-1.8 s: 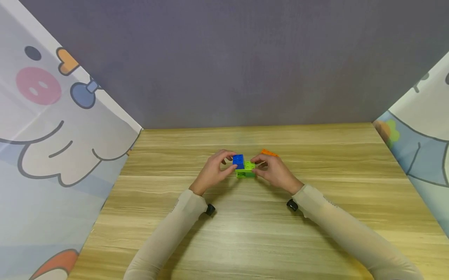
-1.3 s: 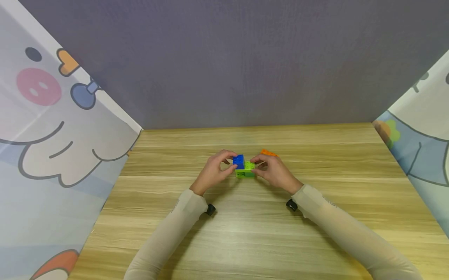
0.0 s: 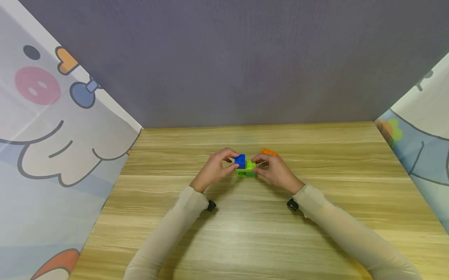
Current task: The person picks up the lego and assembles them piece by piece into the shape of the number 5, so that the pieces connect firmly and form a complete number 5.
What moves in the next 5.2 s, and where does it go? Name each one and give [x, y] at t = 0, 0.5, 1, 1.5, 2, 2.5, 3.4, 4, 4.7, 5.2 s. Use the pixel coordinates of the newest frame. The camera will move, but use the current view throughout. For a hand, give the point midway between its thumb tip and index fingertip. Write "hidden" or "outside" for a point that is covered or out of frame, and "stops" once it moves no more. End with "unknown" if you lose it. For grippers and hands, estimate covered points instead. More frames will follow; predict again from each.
right hand: [253, 169] [252, 168] [253, 169] [252, 169] [253, 169] [253, 169] [266, 161] [274, 157] stops

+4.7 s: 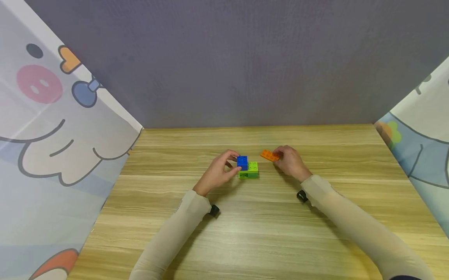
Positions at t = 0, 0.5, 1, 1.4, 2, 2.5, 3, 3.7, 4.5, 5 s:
flat orange lego plate: [270, 156] [269, 155] [268, 152] [262, 150] [258, 151] [253, 156] [248, 160] stops
right hand: [276, 159] [274, 160] [273, 157] [269, 154] [265, 157] [261, 162] [256, 163] stops

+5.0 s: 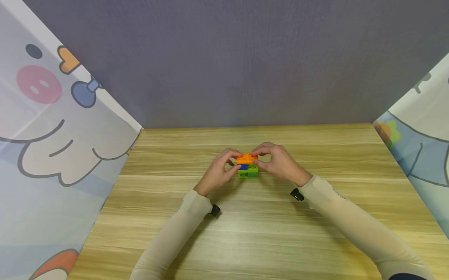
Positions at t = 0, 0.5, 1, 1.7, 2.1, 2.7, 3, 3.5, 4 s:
blue square lego brick: [243, 166] [244, 167] [244, 167] [244, 166] [243, 165] [235, 154] [236, 155] [241, 152] [242, 155]
flat orange lego plate: [246, 159] [247, 159] [247, 159] [247, 158] [246, 155] [237, 143] [238, 143] [245, 143] [247, 147]
left hand: [242, 163] [242, 164] [242, 164] [241, 164] [241, 159] [230, 147] [231, 147] [240, 156] [241, 159]
right hand: [253, 161] [252, 160] [252, 160] [253, 160] [254, 157] [256, 171] [256, 172] [258, 173] [260, 175]

